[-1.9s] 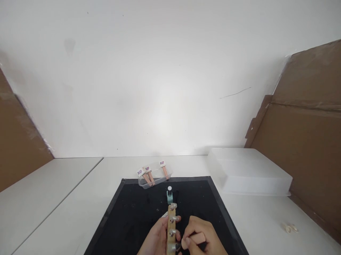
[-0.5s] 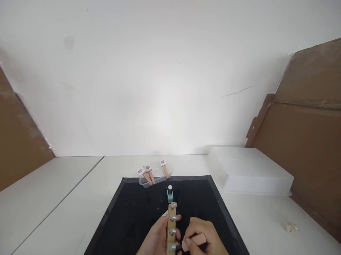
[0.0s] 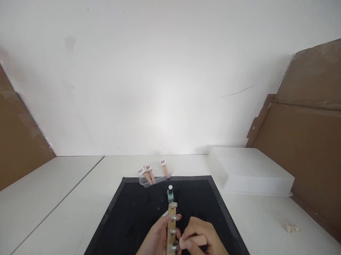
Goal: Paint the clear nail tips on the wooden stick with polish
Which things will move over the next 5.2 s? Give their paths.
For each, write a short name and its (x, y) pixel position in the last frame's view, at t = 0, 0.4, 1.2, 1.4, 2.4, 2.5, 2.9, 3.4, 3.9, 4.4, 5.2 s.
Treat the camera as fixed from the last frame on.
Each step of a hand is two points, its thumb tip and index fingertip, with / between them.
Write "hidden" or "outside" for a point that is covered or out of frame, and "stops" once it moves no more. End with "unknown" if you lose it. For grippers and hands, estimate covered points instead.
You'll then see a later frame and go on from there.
pink polish cap with brush: (192, 242) (189, 245) (190, 245) (191, 244) (196, 241) (196, 241) (197, 238) (190, 248) (192, 243) (197, 241) (188, 248)
right hand: (184, 239)/(182, 246) (181, 245)/(177, 251) (182, 247)/(178, 252) (182, 244)/(181, 254) (190, 241)/(192, 249) (190, 240)/(192, 248) (190, 237)/(194, 247) (183, 251)/(178, 252) (188, 242)/(183, 250) (190, 240)/(192, 251) (181, 249)/(176, 253)

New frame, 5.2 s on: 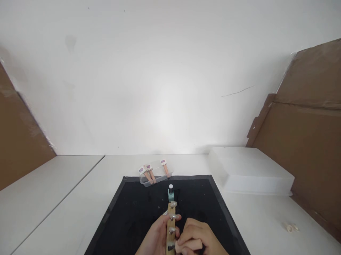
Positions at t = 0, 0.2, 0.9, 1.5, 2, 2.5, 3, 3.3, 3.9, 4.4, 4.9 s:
wooden stick with clear nail tips: (172, 230) (171, 230) (172, 230) (172, 231) (172, 231) (171, 232) (170, 228) (172, 223) (171, 217) stops
pink polish cap with brush: (189, 246) (191, 244) (198, 237) (194, 242) (191, 249) (198, 244) (204, 226) (204, 218) (205, 219) (201, 226) (200, 223)
left hand: (171, 211)/(180, 217) (171, 212)/(180, 217) (171, 212)/(180, 217) (172, 213)/(181, 218) (171, 213)/(181, 219) (173, 215)/(180, 220) (172, 231)/(173, 209) (174, 222)/(171, 200) (173, 215)/(175, 202) (173, 214)/(173, 200) (173, 214)/(170, 201)
right hand: (182, 247)/(177, 251) (186, 245)/(181, 251) (193, 236)/(193, 246) (186, 244)/(185, 253) outside (187, 241)/(189, 254) (200, 216)/(195, 228) (204, 210)/(196, 215) (206, 216)/(197, 220) (199, 226)/(191, 229) (197, 219)/(191, 229)

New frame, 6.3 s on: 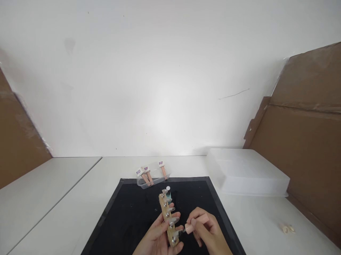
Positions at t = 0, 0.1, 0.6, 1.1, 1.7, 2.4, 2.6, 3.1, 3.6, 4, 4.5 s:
pink polish cap with brush: (196, 223) (197, 222) (196, 227) (198, 220) (194, 229) (196, 225) (193, 227) (198, 222) (196, 227) (194, 229) (190, 231)
left hand: (169, 217)/(168, 204) (169, 218)/(168, 203) (171, 218)/(170, 204) (169, 218)/(168, 202) (171, 220)/(169, 202) (171, 221)/(166, 203) (172, 222)/(166, 202) (172, 224)/(166, 203) (172, 227)/(167, 205) (169, 231)/(165, 204) (168, 232)/(163, 203)
right hand: (191, 216)/(189, 233) (190, 213)/(190, 229) (191, 220)/(188, 231) (190, 212)/(192, 224) (188, 220)/(187, 233) (189, 216)/(190, 229) (184, 220)/(188, 234) (190, 215)/(194, 230) (189, 215)/(194, 235) (185, 221)/(187, 239) (182, 227)/(184, 238)

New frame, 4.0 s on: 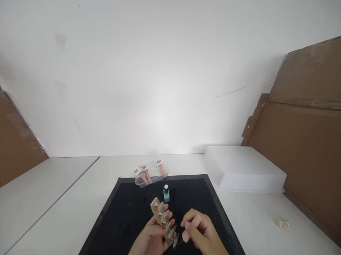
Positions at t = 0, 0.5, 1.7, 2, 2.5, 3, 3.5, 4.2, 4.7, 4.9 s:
pink polish cap with brush: (192, 227) (188, 229) (186, 225) (188, 224) (185, 231) (189, 225) (192, 222) (192, 220) (195, 218) (195, 218)
left hand: (166, 230)/(163, 202) (166, 230)/(161, 202) (164, 233)/(163, 205) (164, 234)/(162, 205) (163, 232)/(162, 203) (163, 231)/(161, 207) (164, 229)/(160, 204) (162, 231)/(160, 207) (163, 229)/(164, 204) (163, 233)/(163, 210)
right hand: (183, 219)/(185, 237) (180, 225)/(182, 236) (181, 222)/(182, 230) (182, 220)/(185, 230) (178, 232)/(182, 240) (183, 221)/(185, 231) (185, 215)/(188, 225) (185, 212)/(189, 222) (191, 206)/(193, 218) (192, 207)/(194, 218)

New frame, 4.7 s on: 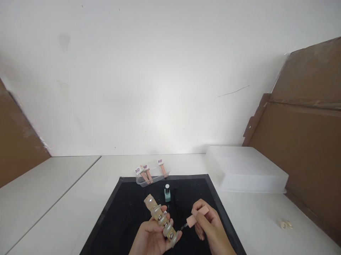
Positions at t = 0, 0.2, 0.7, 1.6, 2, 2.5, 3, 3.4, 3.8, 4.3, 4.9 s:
wooden stick with clear nail tips: (160, 218) (160, 218) (165, 217) (166, 217) (165, 217) (165, 216) (164, 217) (164, 220) (164, 222) (164, 224) (163, 225)
pink polish cap with brush: (197, 217) (197, 217) (198, 217) (195, 217) (196, 215) (201, 210) (198, 218) (193, 223) (196, 216) (194, 226) (196, 216)
left hand: (164, 227)/(165, 203) (164, 232)/(165, 209) (169, 221)/(168, 204) (169, 215)/(170, 211) (168, 214)/(169, 209) (168, 215)/(168, 201) (170, 224)/(169, 205) (171, 229)/(169, 207) (170, 232)/(167, 211) (171, 234)/(166, 215) (170, 237)/(165, 218)
right hand: (192, 205)/(195, 217) (193, 206)/(195, 217) (195, 206)/(195, 217) (194, 212)/(192, 216) (194, 208)/(192, 214) (200, 202)/(197, 209) (198, 211)/(195, 217) (191, 218)/(189, 225) (193, 210)/(192, 215) (190, 221)/(188, 228) (192, 209)/(191, 215)

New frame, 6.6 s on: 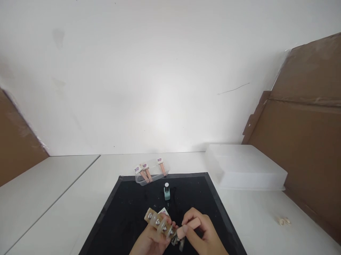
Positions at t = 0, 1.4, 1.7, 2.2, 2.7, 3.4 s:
pink polish cap with brush: (189, 227) (195, 218) (195, 218) (194, 219) (195, 218) (192, 228)
right hand: (182, 225)/(183, 231) (190, 211)/(190, 221) (191, 211)/(191, 220) (190, 211)/(190, 221) (190, 211)/(191, 221) (186, 224)/(185, 229)

